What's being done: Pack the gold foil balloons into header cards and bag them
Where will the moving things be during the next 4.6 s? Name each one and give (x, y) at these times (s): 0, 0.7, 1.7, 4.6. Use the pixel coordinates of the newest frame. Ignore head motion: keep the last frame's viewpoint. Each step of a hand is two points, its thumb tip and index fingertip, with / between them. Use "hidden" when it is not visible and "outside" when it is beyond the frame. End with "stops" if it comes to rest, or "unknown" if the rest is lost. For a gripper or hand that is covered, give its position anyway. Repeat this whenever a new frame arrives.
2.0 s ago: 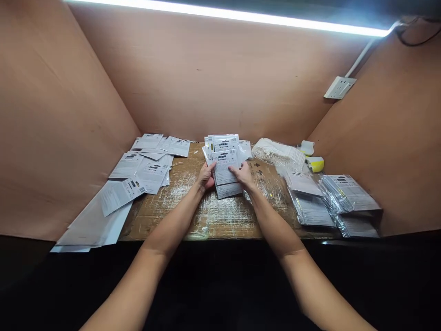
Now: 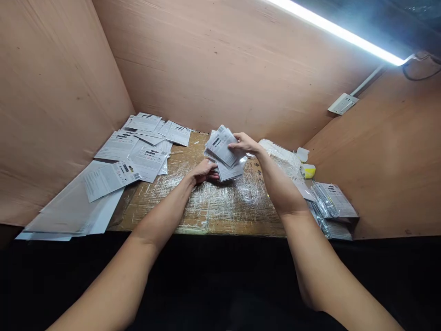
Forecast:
stack of white printed header cards: (225, 152) (232, 158) (237, 157) (228, 167)
right hand: (227, 146)/(227, 143) (241, 158)/(245, 154) (256, 161)/(257, 156) (228, 175)/(231, 162)

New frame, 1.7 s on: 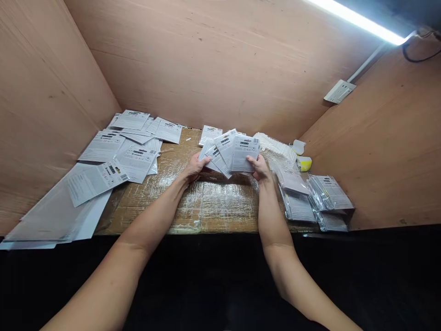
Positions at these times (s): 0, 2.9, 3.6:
stack of white printed header cards: (229, 153) (221, 164) (227, 165)
right hand: (249, 156)/(250, 152) (221, 172)/(224, 158) (232, 167)/(227, 162)

